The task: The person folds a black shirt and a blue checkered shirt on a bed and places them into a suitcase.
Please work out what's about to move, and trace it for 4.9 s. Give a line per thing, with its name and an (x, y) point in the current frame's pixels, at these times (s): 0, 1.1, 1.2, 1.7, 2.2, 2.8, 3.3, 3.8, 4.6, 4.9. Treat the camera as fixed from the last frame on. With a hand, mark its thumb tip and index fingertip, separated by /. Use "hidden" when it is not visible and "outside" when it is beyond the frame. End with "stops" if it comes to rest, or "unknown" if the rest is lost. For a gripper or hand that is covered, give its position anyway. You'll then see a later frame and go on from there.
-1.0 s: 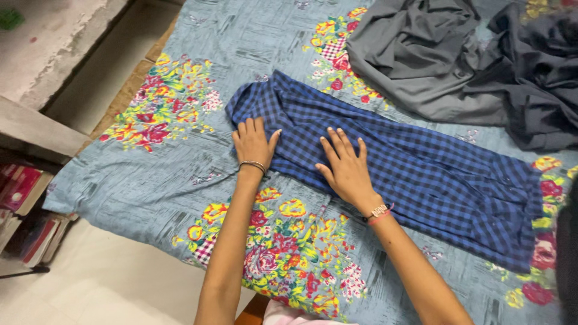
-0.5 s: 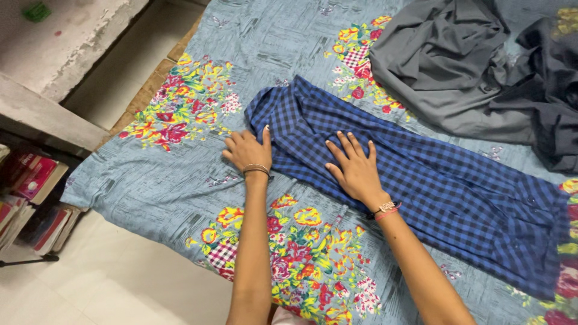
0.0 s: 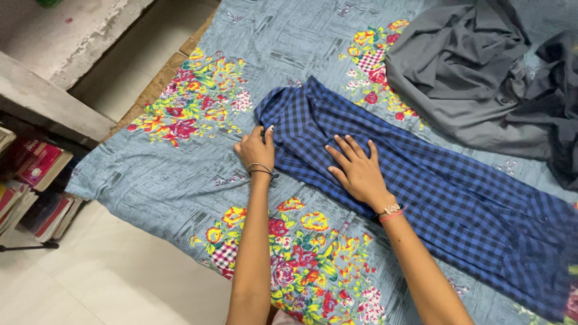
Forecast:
left hand: (271, 128)/(263, 131) (266, 129)/(260, 132) (265, 129)/(260, 131) (268, 126)/(255, 120) (348, 173)/(352, 148) (398, 177)/(398, 150) (393, 173)/(392, 144) (424, 186)/(425, 158) (528, 236)/(517, 203) (557, 240)/(523, 216)
right hand: (329, 169)/(328, 147) (294, 117)/(303, 91) (298, 117)/(305, 88) (340, 207)/(339, 173) (372, 208)/(376, 178) (412, 225)/(426, 196) (496, 233)/(528, 214) (513, 225)/(535, 205) (525, 270)/outside (531, 270)/(576, 278)

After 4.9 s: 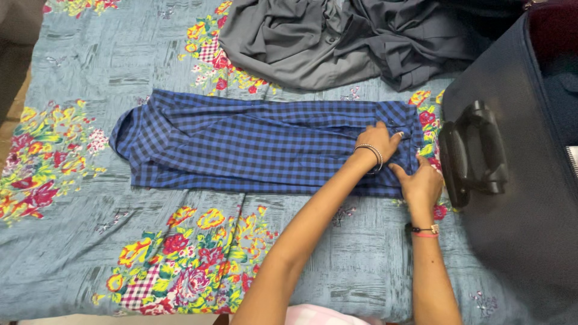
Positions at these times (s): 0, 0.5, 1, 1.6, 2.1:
blue checkered shirt: (270, 146) (270, 146) (270, 146) (267, 149) (239, 151)
left hand: (401, 134)/(379, 127) (422, 148)/(390, 123) (401, 136)/(388, 116) (390, 137)/(384, 119) (316, 109)/(322, 94)
right hand: (390, 166)/(420, 156) (397, 166)/(400, 153) (393, 165)/(397, 156) (389, 168)/(396, 152) (305, 167)/(311, 142)

